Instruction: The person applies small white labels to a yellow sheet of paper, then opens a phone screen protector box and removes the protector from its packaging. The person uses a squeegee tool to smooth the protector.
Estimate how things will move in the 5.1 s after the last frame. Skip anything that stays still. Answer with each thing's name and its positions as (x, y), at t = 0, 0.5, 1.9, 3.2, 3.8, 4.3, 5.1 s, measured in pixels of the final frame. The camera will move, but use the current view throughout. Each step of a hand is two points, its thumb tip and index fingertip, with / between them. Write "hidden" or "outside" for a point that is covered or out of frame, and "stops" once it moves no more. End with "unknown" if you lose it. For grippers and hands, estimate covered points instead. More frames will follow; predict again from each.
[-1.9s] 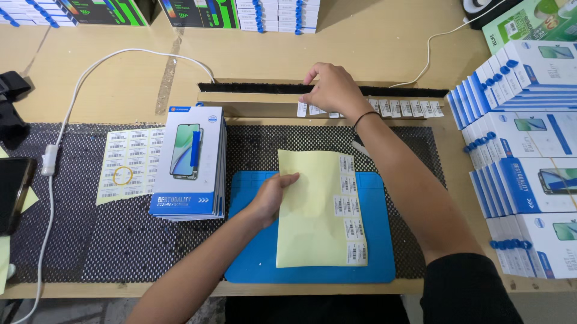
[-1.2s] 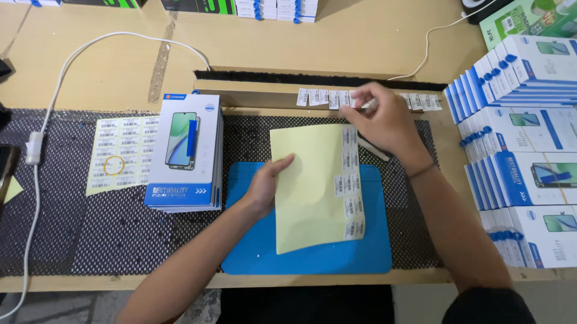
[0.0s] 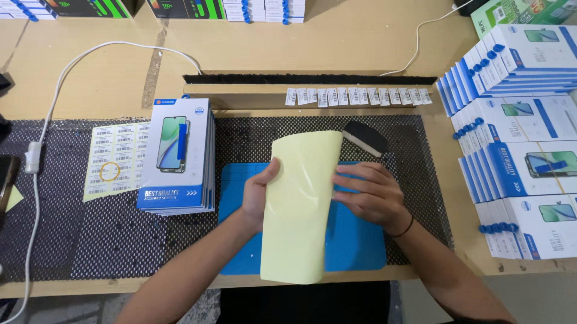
yellow label backing sheet: (299, 207) (314, 211) (316, 209) (317, 205) (316, 200) (300, 237) (296, 251)
small white barcode label: hidden (315, 108) (280, 98) stops
left hand: (280, 159)/(308, 162) (298, 163)/(303, 176) (298, 162)/(303, 175) (298, 158)/(301, 173) (279, 155)/(264, 128) (306, 179)/(311, 189) (314, 194)/(321, 200)
right hand: (327, 195)/(330, 198) (318, 98)/(316, 92) (292, 108)/(292, 99) (304, 115)/(303, 94) (347, 157)/(345, 164) (317, 191)/(314, 160) (319, 204)/(323, 198)

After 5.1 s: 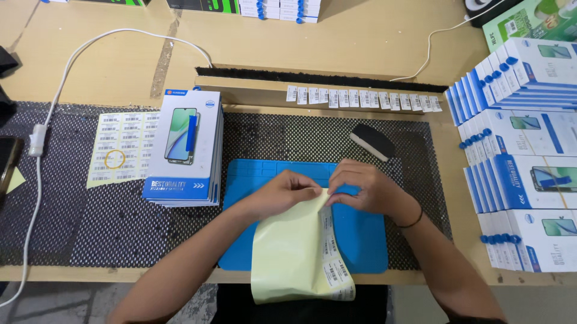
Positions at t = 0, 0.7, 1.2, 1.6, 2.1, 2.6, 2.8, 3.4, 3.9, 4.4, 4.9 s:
yellow label backing sheet: (299, 248) (301, 244) (300, 244) (301, 244) (301, 239) (302, 231) (298, 233) (306, 224) (305, 232) stops
small white barcode label: (328, 194) (286, 97) (280, 98) stops
small white barcode label: hidden hidden hidden hidden hidden hidden hidden (313, 131) (265, 97) stops
left hand: (320, 192)/(327, 199) (311, 184)/(316, 191) (310, 183)/(315, 189) (310, 182)/(316, 189) (314, 179)/(321, 184) (316, 184)/(319, 170) (316, 181)/(320, 172) (308, 172)/(307, 169) (309, 183)/(310, 177) stops
right hand: (324, 202)/(329, 196) (291, 88)/(289, 85) (280, 88)/(280, 87) (291, 86)/(299, 84) (328, 164)/(320, 166) (326, 194)/(323, 171) (326, 201)/(320, 193) (315, 122)/(314, 120) (263, 87)/(261, 86) (283, 84)/(292, 75) (282, 95)/(284, 93)

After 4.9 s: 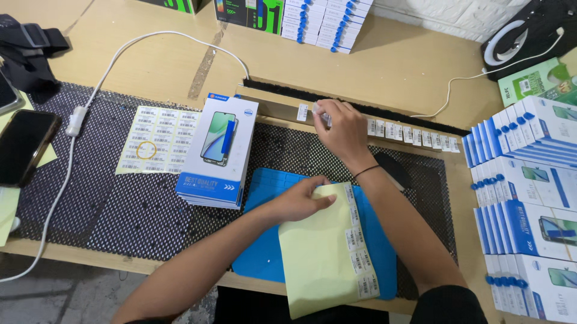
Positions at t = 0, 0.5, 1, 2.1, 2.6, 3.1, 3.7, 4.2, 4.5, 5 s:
yellow label backing sheet: (326, 250) (326, 249) (328, 251) (342, 240) (332, 247) (326, 247) (334, 245) stops
small white barcode label: hidden hidden hidden hidden hidden hidden (304, 113) (291, 111) stops
left hand: (336, 203)/(337, 198) (336, 202)/(336, 198) (337, 203)/(337, 198) (349, 212)/(352, 191) (342, 194)/(346, 188) (342, 203)/(345, 199) (334, 206)/(338, 201) (335, 206)/(339, 206) stops
right hand: (316, 115)/(318, 114) (314, 120)/(314, 117) (337, 103)/(339, 100) (368, 198)/(369, 174) (352, 229)/(350, 221) (345, 234)/(350, 233) (311, 114)/(311, 109) (292, 101)/(296, 102) (290, 103)/(295, 101) (306, 100)/(321, 93)

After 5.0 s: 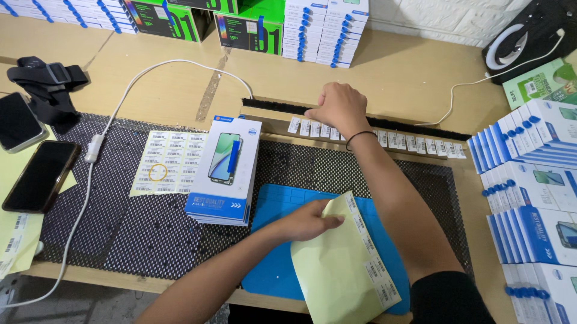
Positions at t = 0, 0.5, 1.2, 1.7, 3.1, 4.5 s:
yellow label backing sheet: (344, 261) (344, 264) (342, 250) (331, 242) (342, 266) (334, 267)
small white barcode label: hidden hidden hidden hidden (366, 171) (286, 122)
small white barcode label: hidden hidden (347, 181) (352, 183) (355, 201) (357, 203)
left hand: (344, 222)/(346, 224) (345, 223)/(346, 224) (342, 202)/(340, 198) (344, 206)/(347, 196) (338, 209)/(345, 200) (342, 212)/(349, 204)
right hand: (307, 117)/(321, 109) (297, 116)/(314, 125) (369, 195)/(366, 212) (355, 230)/(361, 196) (371, 173)/(374, 170) (333, 141)/(338, 141)

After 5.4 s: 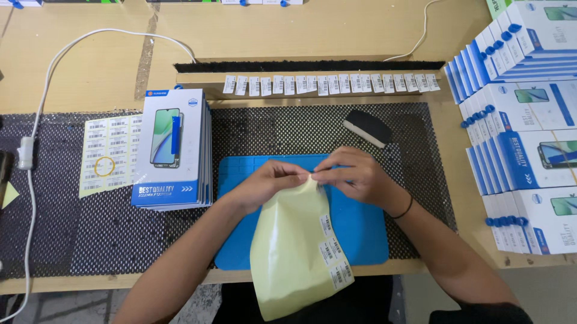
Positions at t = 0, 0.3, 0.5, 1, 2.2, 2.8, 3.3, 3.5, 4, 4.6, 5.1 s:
yellow label backing sheet: (298, 248) (309, 235) (305, 235) (300, 236) (298, 237) (298, 223) (288, 231) (288, 233) (288, 231) (328, 222) (314, 228)
small white barcode label: (316, 177) (330, 172) (316, 133) (222, 88) (217, 84) stops
small white barcode label: hidden hidden hidden hidden hidden hidden hidden hidden hidden (350, 134) (223, 95)
left hand: (308, 177)/(316, 180) (303, 169)/(313, 170) (303, 167)/(311, 168) (302, 169)/(310, 170) (302, 163)/(307, 170) (304, 177)/(305, 161) (292, 166)/(306, 165) (287, 165)/(304, 167) (290, 170)/(303, 168) (288, 163)/(296, 164) (300, 176)/(305, 178)
right hand: (319, 180)/(313, 179) (329, 167)/(331, 165) (323, 129)/(322, 123) (220, 77)/(217, 72) (314, 139)/(308, 127) (328, 176)/(320, 164) (320, 193)/(316, 194) (322, 194)/(321, 198) (314, 195)/(315, 195) (355, 138)/(362, 137) (229, 86)/(231, 81)

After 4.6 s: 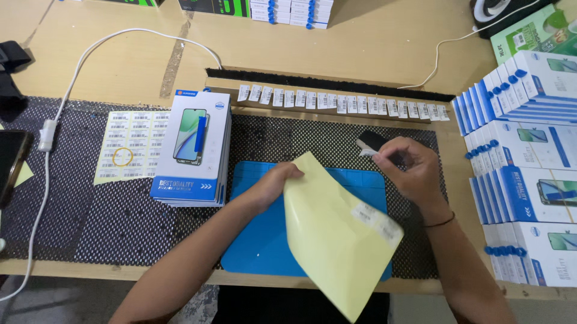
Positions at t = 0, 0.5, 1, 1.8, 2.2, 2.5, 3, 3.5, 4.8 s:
yellow label backing sheet: (339, 234) (324, 239) (320, 235) (331, 244) (330, 243) (325, 241) (319, 233) (317, 238) (357, 129)
stack of blue and white phone screen boxes: (191, 146) (191, 146) (191, 146) (191, 146) (194, 145) (166, 162) stops
small white barcode label: (369, 153) (253, 102) (230, 88) (238, 127) (224, 131) (205, 141) (231, 91) (230, 91) (241, 88)
left hand: (306, 173)/(312, 175) (315, 187)/(319, 190) (316, 188)/(316, 192) (316, 188)/(322, 181) (313, 190)/(321, 173) (308, 182)/(315, 169) (315, 188)/(320, 187) (314, 186)/(317, 191) (250, 153)/(318, 140)
right hand: (373, 157)/(380, 157) (262, 94)/(264, 90) (230, 79)/(232, 79) (251, 117)/(244, 122) (236, 119)/(230, 123) (209, 126)/(207, 130) (232, 82)/(234, 82) (232, 83)/(235, 85) (396, 143)/(393, 138)

